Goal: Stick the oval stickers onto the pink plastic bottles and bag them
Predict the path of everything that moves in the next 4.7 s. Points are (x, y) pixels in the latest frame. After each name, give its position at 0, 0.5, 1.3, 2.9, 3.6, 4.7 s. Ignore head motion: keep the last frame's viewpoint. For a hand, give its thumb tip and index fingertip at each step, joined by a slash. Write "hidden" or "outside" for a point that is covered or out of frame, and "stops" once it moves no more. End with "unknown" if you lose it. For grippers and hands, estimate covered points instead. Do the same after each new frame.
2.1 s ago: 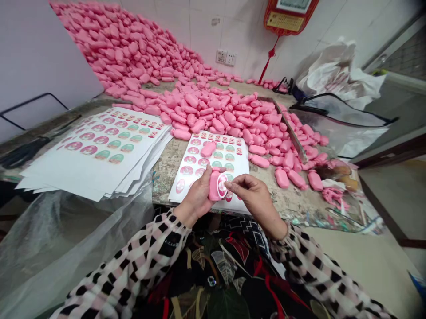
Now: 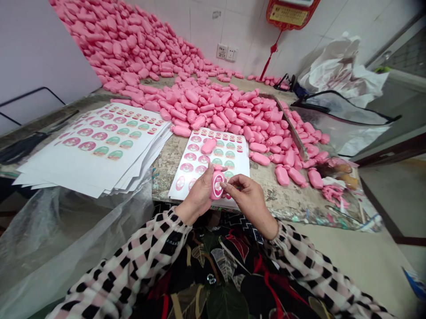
pink plastic bottle: (261, 159) (261, 159) (261, 159) (259, 158) (237, 199) (237, 207)
left hand: (215, 164)/(227, 168) (229, 177)/(226, 170) (216, 166)/(221, 167) (129, 209)/(130, 190) (236, 203)/(239, 197) (234, 213)/(246, 199)

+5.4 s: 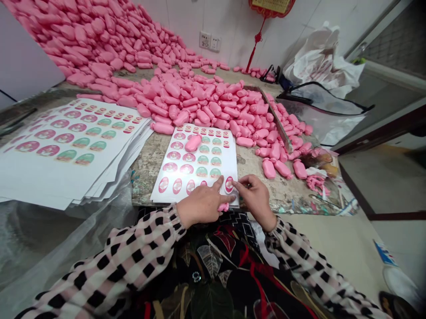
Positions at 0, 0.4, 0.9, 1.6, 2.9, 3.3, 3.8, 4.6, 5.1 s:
pink plastic bottle: (224, 206) (200, 189) (200, 193) (201, 194) (204, 198) (203, 200) hidden hidden hidden
pink plastic bottle: (268, 168) (268, 168) (268, 168) (268, 168) (268, 168) (268, 168) (269, 167) (204, 210) (204, 196)
pink oval sticker: (229, 184) (226, 183) (203, 193) (203, 192) (206, 194) (205, 198) hidden hidden hidden
left hand: (221, 210)/(236, 197) (198, 170)/(215, 175) (192, 169)/(212, 177) (192, 170)/(214, 176) (216, 206)/(212, 191) (215, 202)/(212, 189) unknown
right hand: (235, 181)/(239, 185) (233, 184)/(237, 185) (210, 192)/(214, 192) (210, 191)/(214, 193) (219, 190)/(224, 185) (215, 187)/(217, 190) (267, 168)/(271, 167) (208, 205)/(208, 190) (229, 186)/(227, 186)

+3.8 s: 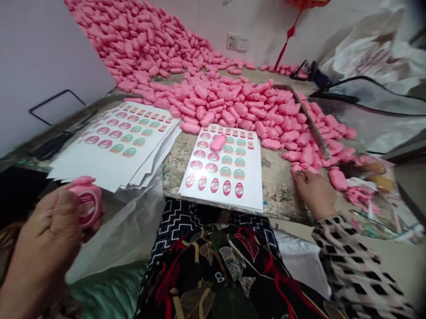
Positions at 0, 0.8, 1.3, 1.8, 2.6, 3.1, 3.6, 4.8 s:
pink plastic bottle: (299, 171) (233, 208) (231, 194) (233, 194) (233, 193) (235, 191) (234, 191) (220, 195)
pink oval sticker: (239, 190) (239, 190) (239, 190) (239, 190) (239, 189) (239, 188) (245, 186) (223, 193)
right hand: (297, 172)/(301, 172) (236, 203)/(235, 189) (253, 188)/(251, 187) (251, 188)/(249, 188) (246, 188)/(248, 192) (245, 187)/(248, 192) (251, 186)/(254, 190) (230, 192)/(234, 195)

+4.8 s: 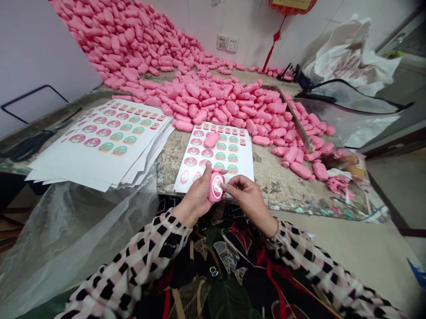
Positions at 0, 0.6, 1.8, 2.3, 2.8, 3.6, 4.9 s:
pink plastic bottle: (211, 140) (211, 140) (210, 140) (195, 173) (211, 194) (214, 187) (214, 183)
right hand: (224, 185)/(228, 188) (225, 183)/(229, 183) (209, 135)/(218, 130) (192, 174)/(196, 162) (234, 178)/(231, 177) (230, 178)/(229, 180) (228, 178)/(232, 182)

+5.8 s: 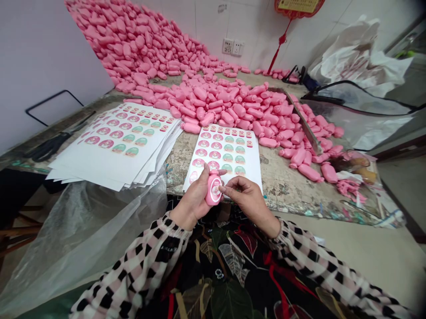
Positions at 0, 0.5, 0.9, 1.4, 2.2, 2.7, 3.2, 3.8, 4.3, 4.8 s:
pink plastic bottle: (213, 190) (213, 190) (222, 194) hidden hidden hidden hidden hidden hidden hidden
pink plastic bottle: (310, 173) (310, 173) (310, 173) (308, 165) (214, 216) (198, 189) (209, 188) (211, 198) (215, 205) (192, 196)
pink oval sticker: (216, 189) (215, 190) (222, 196) hidden hidden hidden hidden hidden hidden hidden
pink oval sticker: (217, 180) (217, 180) (217, 180) (217, 180) (217, 180) (217, 180) (217, 180) (217, 180) (216, 181) (220, 172)
left hand: (206, 163)/(226, 172) (211, 165)/(228, 172) (225, 173)/(233, 179) unknown
right hand: (223, 188)/(228, 190) (225, 189)/(230, 189) (224, 182)/(227, 187) (301, 166)/(301, 162) (232, 220)/(217, 203) (228, 177)/(228, 177) (225, 176)/(227, 177) (223, 179)/(225, 184) (220, 178)/(224, 180) (224, 172)/(230, 176)

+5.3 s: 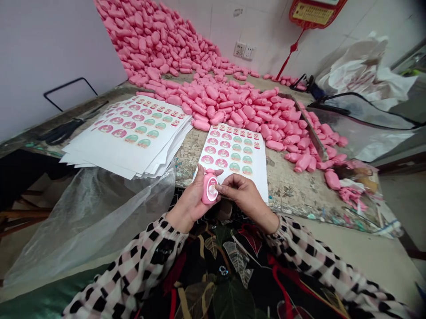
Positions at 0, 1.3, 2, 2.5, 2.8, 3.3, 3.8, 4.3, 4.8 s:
pink plastic bottle: (303, 162) (303, 162) (295, 173) (244, 193) (233, 197) (204, 187) (209, 182) (209, 184) (217, 197)
right hand: (218, 187)/(224, 189) (258, 165)/(256, 167) (297, 169)/(297, 156) (245, 188)/(243, 167) (243, 190)/(240, 187) (229, 173)/(225, 176) (223, 172)/(224, 173) (222, 175)/(223, 177) (219, 175)/(223, 178)

